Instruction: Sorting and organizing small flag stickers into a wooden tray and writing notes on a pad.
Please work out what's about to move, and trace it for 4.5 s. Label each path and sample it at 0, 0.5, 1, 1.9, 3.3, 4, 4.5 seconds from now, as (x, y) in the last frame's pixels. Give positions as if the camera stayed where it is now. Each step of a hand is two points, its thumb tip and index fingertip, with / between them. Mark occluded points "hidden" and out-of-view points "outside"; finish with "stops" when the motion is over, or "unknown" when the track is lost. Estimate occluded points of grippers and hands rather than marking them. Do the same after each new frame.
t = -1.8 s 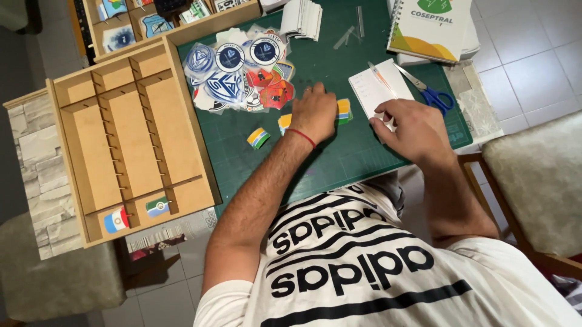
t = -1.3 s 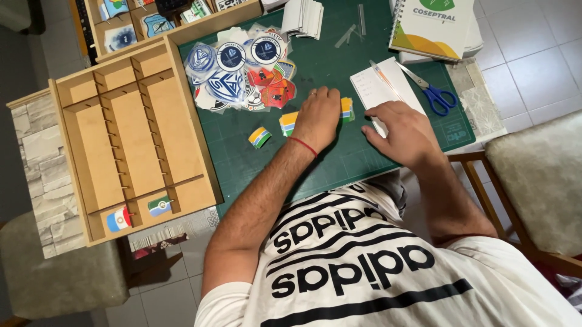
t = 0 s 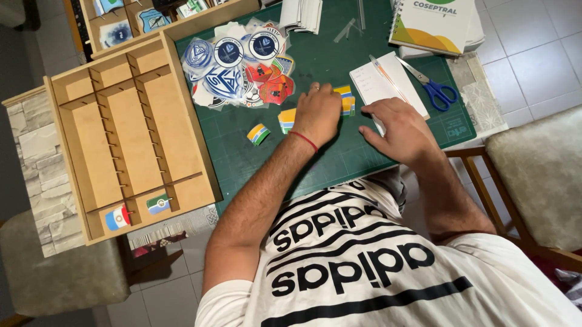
stack of yellow, blue and green flag stickers: (345, 102) (349, 108) (348, 109) (348, 131) (323, 142) (340, 122) (333, 133)
left hand: (328, 112)/(334, 106) (332, 109)/(338, 107) (332, 112)/(340, 101) (355, 140)/(332, 124) (309, 148)/(298, 138) (300, 149)/(294, 138) (299, 151)/(294, 140)
right hand: (363, 129)/(363, 111) (348, 128)/(349, 84) (347, 121)/(343, 94) (344, 134)/(338, 105) (309, 159)/(314, 148) (332, 130)/(325, 113) (320, 144)/(322, 131)

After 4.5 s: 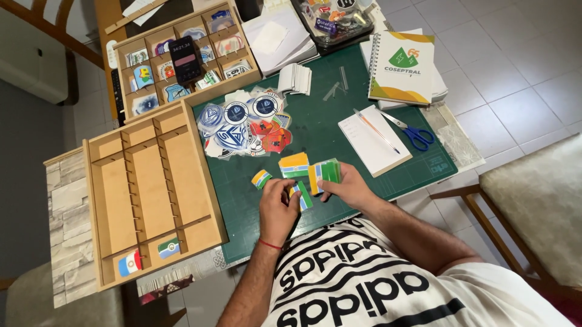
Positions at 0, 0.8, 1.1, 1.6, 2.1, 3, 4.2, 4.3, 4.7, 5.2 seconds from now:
stack of yellow, blue and green flag stickers: (326, 174) (319, 181) (319, 181) (327, 172) (323, 177) (321, 175) (325, 174) (325, 176) (320, 184) (324, 172)
left hand: (297, 192)/(292, 182) (294, 186)/(289, 176) (298, 190)/(294, 179) (294, 192)/(292, 183) (292, 188)/(290, 185) (290, 188)/(289, 184) (290, 188)/(288, 185) (289, 187)/(289, 184) (305, 199)/(299, 194) (292, 191)/(297, 184)
right hand: (315, 184)/(316, 173) (310, 197)/(312, 181) (309, 199)/(309, 180) (325, 173)/(319, 167) (313, 187)/(310, 171) (314, 187)/(312, 175) (315, 187)/(315, 170) (314, 189)/(314, 170) (309, 200)/(307, 180) (321, 177)/(314, 163)

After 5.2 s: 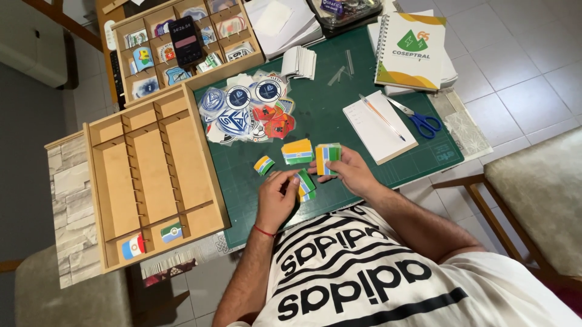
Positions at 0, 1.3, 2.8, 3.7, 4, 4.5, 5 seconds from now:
stack of yellow, blue and green flag stickers: (328, 159) (323, 172) (324, 169) (330, 154) (326, 167) (340, 151) (338, 154)
right hand: (325, 164)/(318, 150) (312, 188)/(311, 168) (316, 179)/(312, 161) (320, 166)/(319, 149) (315, 183)/(314, 161) (323, 163)/(327, 144) (321, 166)/(325, 146)

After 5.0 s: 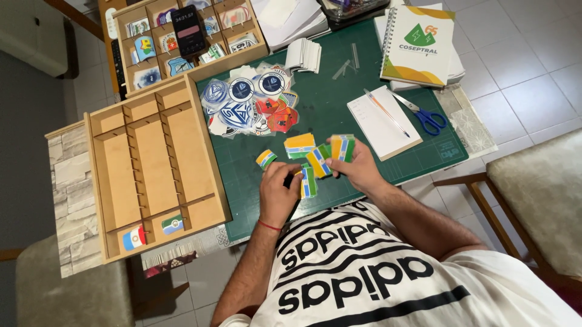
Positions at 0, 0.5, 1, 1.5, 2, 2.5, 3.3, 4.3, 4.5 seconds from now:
stack of yellow, blue and green flag stickers: (342, 149) (330, 163) (341, 150) (348, 146) (340, 152) (330, 163) (332, 155) (328, 164) (334, 154)
right hand: (324, 162)/(329, 141) (317, 178)/(318, 157) (327, 160)/(329, 146) (333, 154)/(337, 140) (326, 163)/(330, 147) (316, 174)/(318, 158) (324, 163)/(322, 146) (317, 176)/(317, 159) (323, 161)/(322, 148)

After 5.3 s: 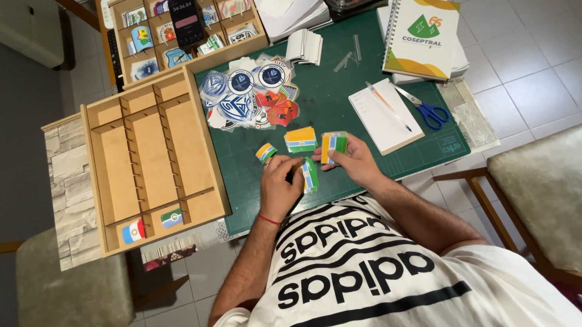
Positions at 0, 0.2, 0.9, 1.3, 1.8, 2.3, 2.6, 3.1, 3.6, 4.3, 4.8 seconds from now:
stack of yellow, blue and green flag stickers: (334, 147) (332, 150) (329, 156) (332, 149) (329, 154) (326, 162) (327, 160) (332, 150) (330, 153) (328, 160) (331, 149)
left hand: (299, 169)/(302, 159) (300, 169)/(300, 159) (302, 168)/(299, 163) (303, 168)/(303, 163) (301, 168)/(301, 168) (314, 174)/(305, 165) (310, 170)/(304, 171) (298, 165)/(301, 163) (300, 168)/(301, 167) (308, 171)/(304, 169) (302, 169)/(302, 166)
right hand: (327, 154)/(322, 137) (323, 159)/(321, 141) (316, 165)/(315, 151) (329, 154)/(321, 138) (321, 158)/(318, 142) (318, 168)/(314, 153) (315, 172)/(313, 153) (324, 156)/(321, 141) (322, 162)/(321, 143) (316, 171)/(315, 153) (325, 156)/(319, 139)

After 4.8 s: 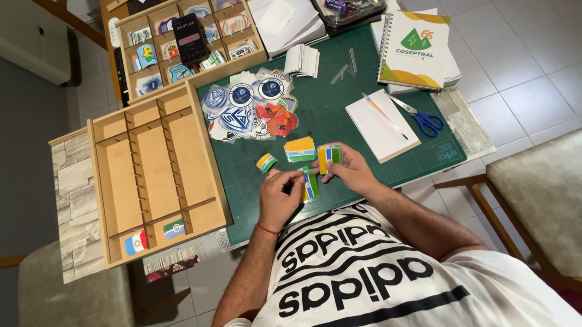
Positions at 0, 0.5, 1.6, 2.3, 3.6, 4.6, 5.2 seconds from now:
stack of yellow, blue and green flag stickers: (330, 158) (331, 159) (329, 161) (329, 160) (333, 156) (328, 165) (325, 170)
right hand: (324, 165)/(318, 149) (323, 165)/(322, 149) (321, 168)/(318, 154) (323, 164)/(320, 150) (327, 160)/(322, 147) (319, 170)/(316, 156) (314, 180)/(312, 164)

